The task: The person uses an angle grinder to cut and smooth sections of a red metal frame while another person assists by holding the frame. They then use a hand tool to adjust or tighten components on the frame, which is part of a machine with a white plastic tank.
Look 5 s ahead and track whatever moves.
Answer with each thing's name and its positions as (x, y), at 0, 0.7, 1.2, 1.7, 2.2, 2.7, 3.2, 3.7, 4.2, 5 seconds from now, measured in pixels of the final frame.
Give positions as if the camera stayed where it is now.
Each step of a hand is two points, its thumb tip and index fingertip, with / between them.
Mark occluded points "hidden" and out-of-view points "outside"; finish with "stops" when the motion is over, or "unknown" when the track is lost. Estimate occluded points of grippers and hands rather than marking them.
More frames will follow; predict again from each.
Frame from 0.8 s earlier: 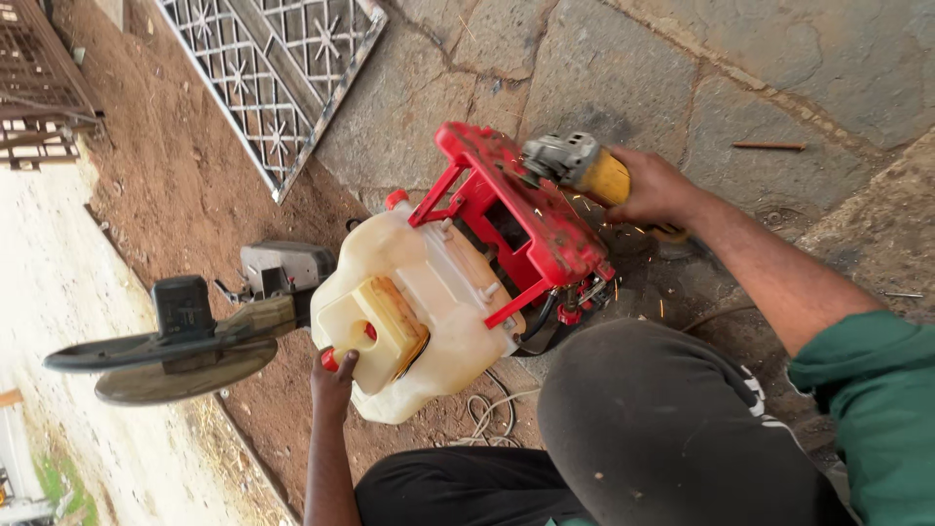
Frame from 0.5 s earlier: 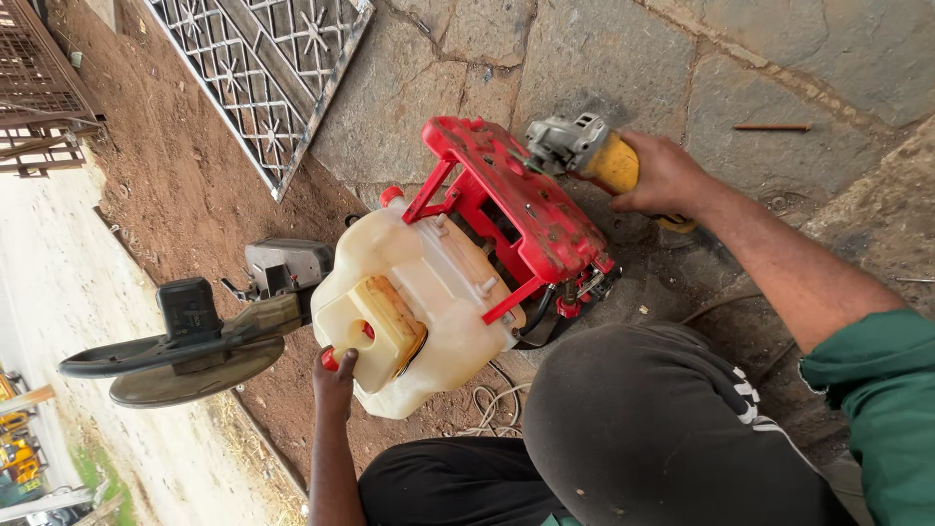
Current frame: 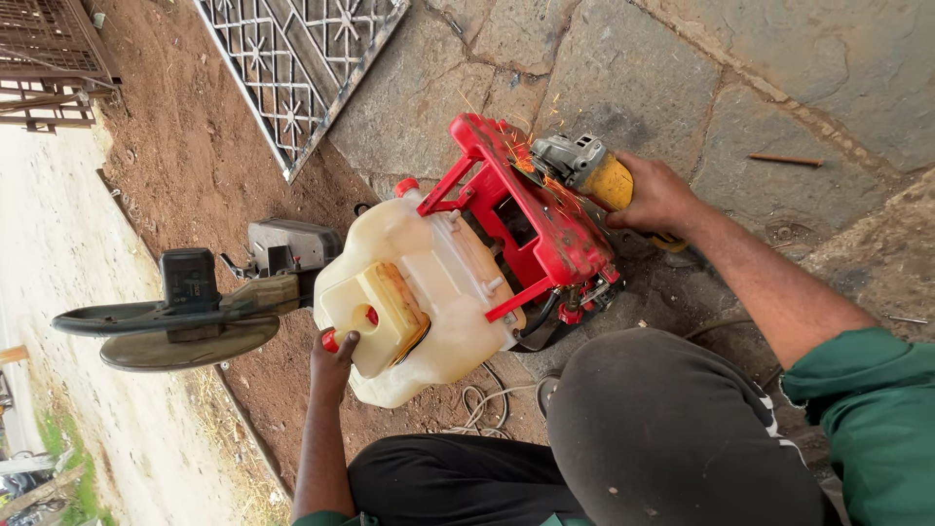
yellow angle grinder: (602, 178) (598, 172) (591, 168) (596, 173) (691, 169) (630, 177) (614, 173) (606, 164) (602, 162) (595, 161)
left hand: (358, 332)/(340, 329) (357, 331)/(336, 328) (359, 334)/(338, 329) (360, 333)/(338, 329) (355, 325)/(338, 319) (346, 316)/(337, 318) (352, 315)/(346, 316) stops
right hand: (611, 223)/(609, 160) (604, 216)/(604, 155) (597, 208)/(600, 147) (600, 214)/(599, 151) (674, 220)/(689, 164) (628, 223)/(628, 169) (616, 220)/(619, 165) (608, 209)/(623, 147) (600, 203)/(607, 150) (596, 207)/(609, 146)

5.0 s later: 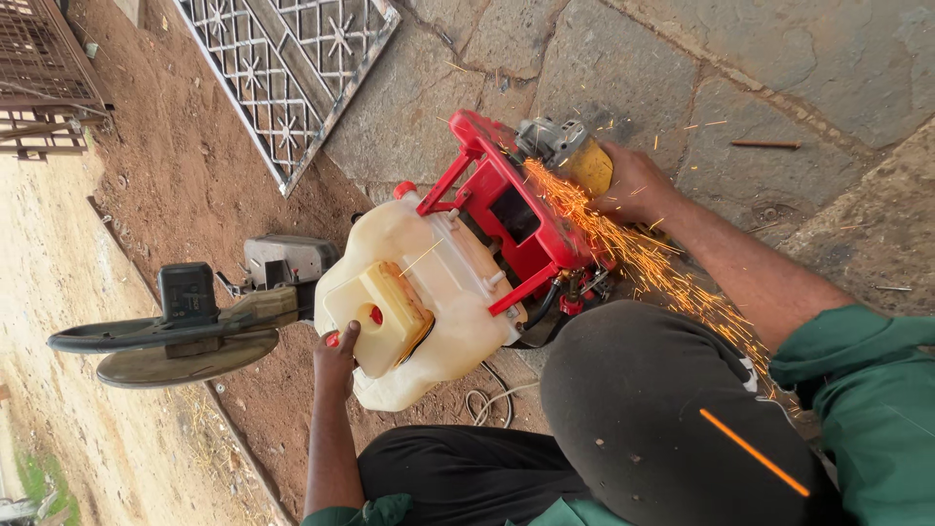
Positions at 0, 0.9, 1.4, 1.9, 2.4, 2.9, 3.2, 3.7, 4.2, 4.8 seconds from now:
yellow angle grinder: (584, 164) (603, 170) (595, 166) (667, 180) (705, 121) (706, 120) (815, 127) (931, 115) (921, 102) hidden
white tank sprayer with red frame: (457, 262) (458, 257) (458, 260) (452, 284) (479, 238) (479, 238) (479, 238) (455, 260) (469, 263) (467, 256)
short rusty metal rod: (765, 145) (765, 145) (765, 145) (765, 145) (765, 145) (765, 145) (765, 145) (765, 145) (765, 145) (537, 135)
left hand: (356, 325)/(351, 331) (352, 324)/(342, 328) (355, 326)/(345, 332) (352, 337)/(346, 340) (717, 247)/(728, 215) (725, 236)/(720, 228) (593, 264)/(588, 220) (346, 311)/(321, 311) (367, 319)/(355, 321) (374, 317)/(354, 323)
right hand: (588, 209)/(597, 148) (601, 219)/(614, 158) (598, 214)/(602, 150) (656, 218)/(670, 168) (691, 170)/(664, 170) (686, 162)/(663, 170) (799, 155)/(809, 140) (908, 180)/outside (783, 163)/(797, 132) (547, 127)/(547, 122)

